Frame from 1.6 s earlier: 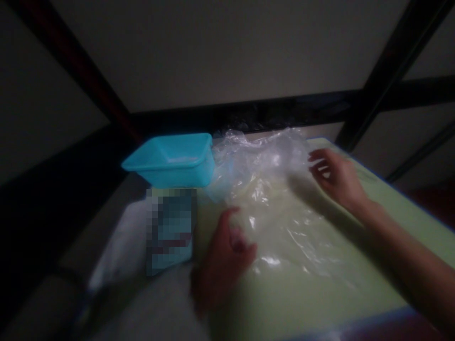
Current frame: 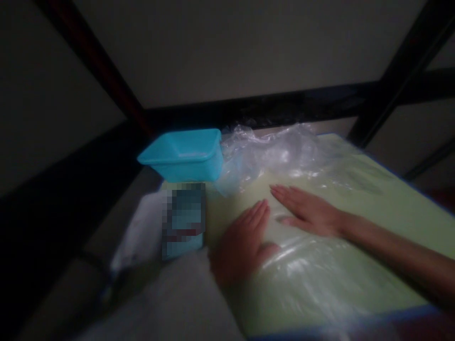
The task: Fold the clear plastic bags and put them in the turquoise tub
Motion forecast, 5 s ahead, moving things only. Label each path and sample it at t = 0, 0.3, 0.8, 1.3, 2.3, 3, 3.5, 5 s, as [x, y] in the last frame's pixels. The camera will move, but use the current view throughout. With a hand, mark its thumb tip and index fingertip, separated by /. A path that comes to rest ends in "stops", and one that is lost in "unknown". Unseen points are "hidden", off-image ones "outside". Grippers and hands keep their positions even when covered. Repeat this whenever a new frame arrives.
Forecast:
clear plastic bag: [295, 254] [299, 254] [303, 252] [303, 253] [305, 248] [311, 252] [311, 253] [308, 258]
left hand: [278, 248]/[273, 211] [271, 247]/[268, 213] [273, 234]/[275, 207] [286, 229]/[284, 202] [277, 245]/[279, 209] [288, 272]/[296, 232] [286, 270]/[297, 232] [297, 284]/[307, 241]
right hand: [282, 225]/[270, 193] [284, 223]/[271, 192] [288, 199]/[276, 188] [289, 197]/[276, 191] [307, 172]/[288, 171] [305, 169]/[289, 173] [311, 193]/[295, 182] [322, 247]/[307, 204]

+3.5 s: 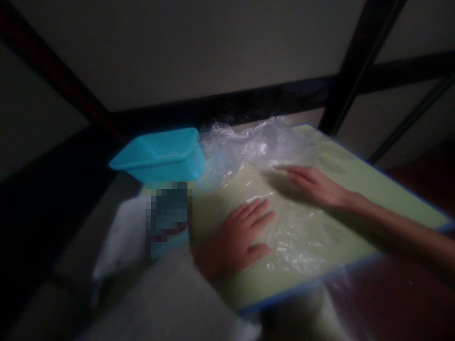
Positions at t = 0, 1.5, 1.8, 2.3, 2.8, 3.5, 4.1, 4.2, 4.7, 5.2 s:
clear plastic bag: [288, 232] [287, 237] [290, 237] [289, 235] [290, 237] [292, 244] [290, 245] [290, 245] [290, 241] [291, 241]
left hand: [269, 251]/[276, 216] [279, 260]/[286, 222] [277, 260]/[284, 223] unknown
right hand: [285, 179]/[271, 172] [299, 225]/[283, 190] [302, 224]/[288, 187] [307, 249]/[293, 203] [312, 254]/[296, 204] [318, 272]/[299, 213] [319, 271]/[298, 213] [319, 272]/[298, 212] [324, 271]/[302, 214] [311, 227]/[289, 191]

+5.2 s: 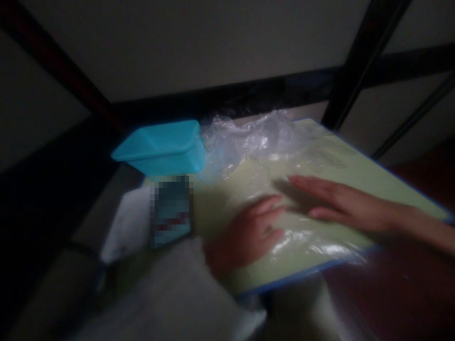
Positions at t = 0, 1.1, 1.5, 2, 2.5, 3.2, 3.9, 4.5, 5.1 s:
clear plastic bag: [290, 232] [285, 228] [282, 226] [279, 224] [281, 219] [278, 219] [271, 214] [294, 219] [273, 206]
left hand: [284, 238]/[288, 213] [263, 222]/[255, 194] [235, 208]/[232, 192] [228, 198]/[231, 204] [225, 194]/[222, 185] [240, 208]/[245, 210] [251, 224]/[270, 214] unknown

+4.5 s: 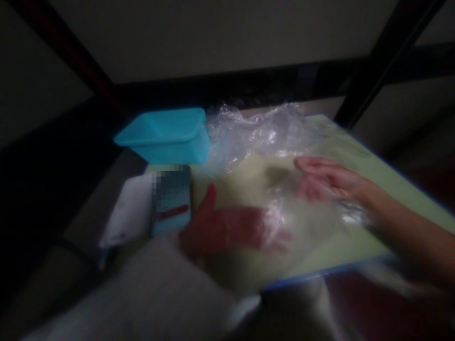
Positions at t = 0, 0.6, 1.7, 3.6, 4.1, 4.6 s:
clear plastic bag: [299, 220] [277, 204] [280, 202] [275, 195] [273, 197] [270, 195]
right hand: [299, 175]/[302, 170] [297, 153]/[295, 157] [304, 176]/[302, 176] unknown

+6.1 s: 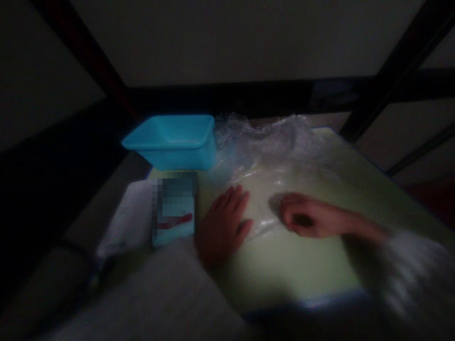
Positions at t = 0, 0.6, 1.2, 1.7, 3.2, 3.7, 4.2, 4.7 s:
clear plastic bag: [263, 202] [270, 208] [271, 207] [272, 230] [284, 238] stops
left hand: [249, 221]/[250, 196] [248, 221]/[250, 197] [264, 250]/[279, 223] [287, 309]/[297, 267] [258, 236]/[261, 207] [254, 230]/[258, 206] [256, 232]/[259, 201] [258, 229]/[262, 204]
right hand: [290, 228]/[295, 233] [303, 240]/[299, 222] [293, 192]/[296, 195] [286, 194]/[277, 185] [292, 189]/[281, 186] [292, 192]/[281, 187] [283, 216]/[269, 185] [286, 223]/[268, 194]

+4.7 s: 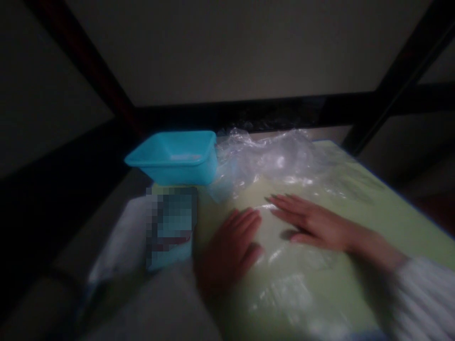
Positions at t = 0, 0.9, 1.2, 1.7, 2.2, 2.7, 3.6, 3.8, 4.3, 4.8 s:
clear plastic bag: [286, 261] [287, 261] [286, 261] [287, 262] [291, 260] [291, 254] [296, 254] [295, 253] [287, 258] [287, 253]
left hand: [260, 249]/[264, 221] [264, 251]/[267, 224] [260, 247]/[259, 215] [262, 251]/[258, 214] [261, 268]/[256, 222] [261, 271]/[263, 227] [258, 271]/[261, 229] [259, 267]/[260, 227] [264, 275]/[264, 229] [267, 278]/[265, 224]
right hand: [290, 244]/[271, 211] [283, 243]/[265, 210] [284, 244]/[266, 204] [282, 245]/[266, 206] [291, 229]/[275, 197] [302, 219]/[294, 208] [355, 249]/[354, 238] [321, 214]/[313, 203] [295, 253]/[282, 205] [299, 248]/[281, 204]

